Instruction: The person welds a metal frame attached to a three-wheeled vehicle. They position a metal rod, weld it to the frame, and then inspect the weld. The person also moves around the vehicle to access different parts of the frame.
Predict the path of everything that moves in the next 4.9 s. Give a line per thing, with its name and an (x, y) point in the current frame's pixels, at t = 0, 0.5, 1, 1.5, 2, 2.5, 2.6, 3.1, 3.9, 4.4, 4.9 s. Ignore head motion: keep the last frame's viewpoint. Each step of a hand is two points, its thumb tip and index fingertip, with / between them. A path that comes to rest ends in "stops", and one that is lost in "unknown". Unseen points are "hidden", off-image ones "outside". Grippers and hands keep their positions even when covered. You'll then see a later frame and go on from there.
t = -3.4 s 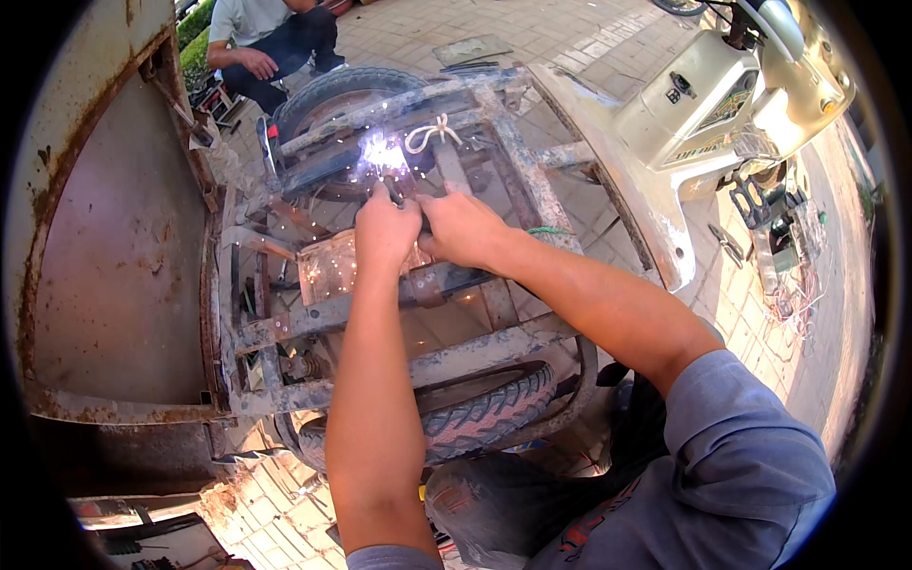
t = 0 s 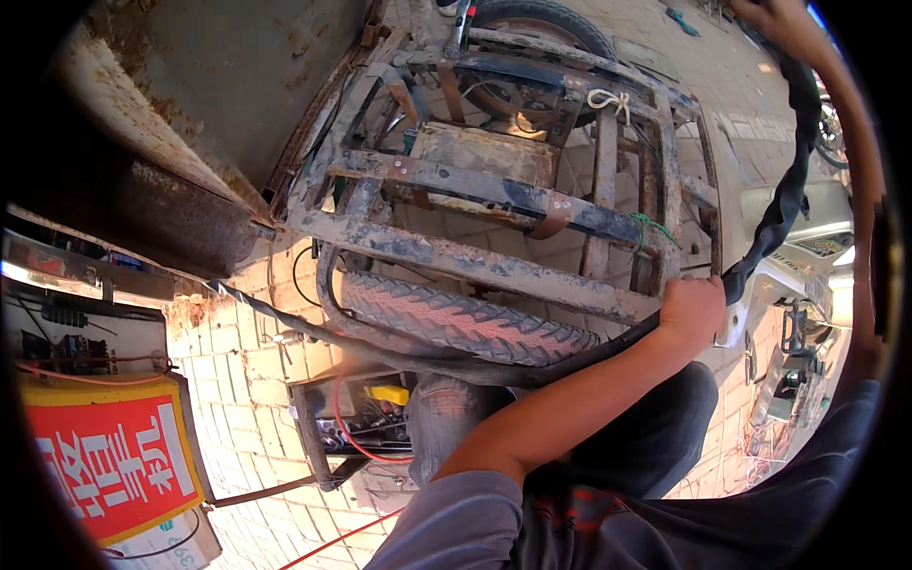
welding torch with black sleeved cable: (755, 20) (577, 135) (576, 149) (576, 166) (606, 194) (599, 194) (600, 193) (604, 192) (607, 191) (607, 191) (614, 193)
left hand: (699, 293)/(697, 286) (668, 355)/(676, 328) (633, 381)/(647, 353) (627, 391)/(637, 362) (482, 141)/(473, 141) (491, 149)/(475, 139) (495, 152)/(476, 143) (500, 151)/(478, 149) (503, 152)/(476, 147) (507, 149)/(482, 146) (505, 154)/(486, 148)
right hand: (707, 16)/outside (602, 153)/(600, 135) (597, 161)/(595, 152) (583, 180)/(595, 168) (618, 212)/(622, 189) (622, 204)/(621, 186) (623, 204)/(623, 187) (625, 202)/(626, 185) (632, 201)/(628, 180) (632, 201)/(630, 180) (630, 209)/(628, 175)

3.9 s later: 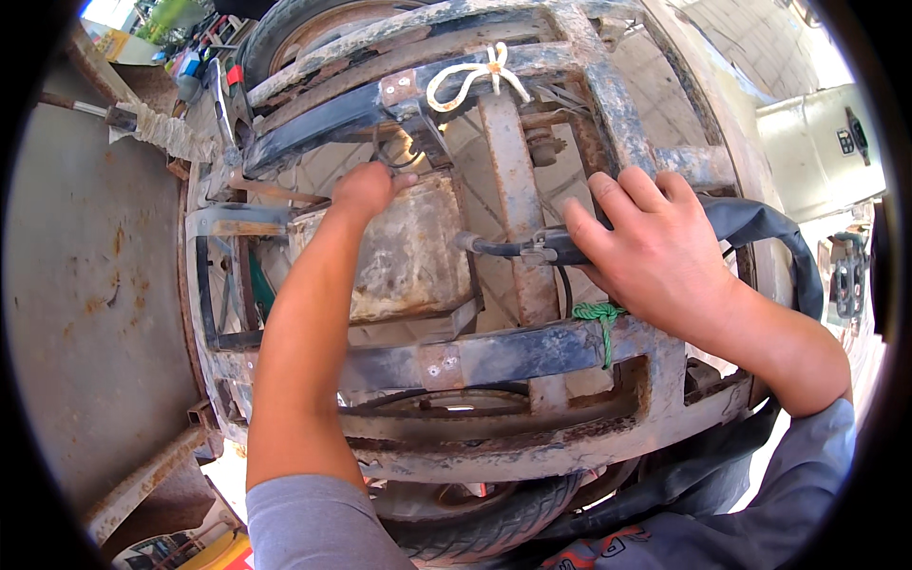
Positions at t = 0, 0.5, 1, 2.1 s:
left hand: (412, 182)/(380, 187) (412, 179)/(384, 186) (413, 184)/(391, 183) (394, 217)/(386, 208)

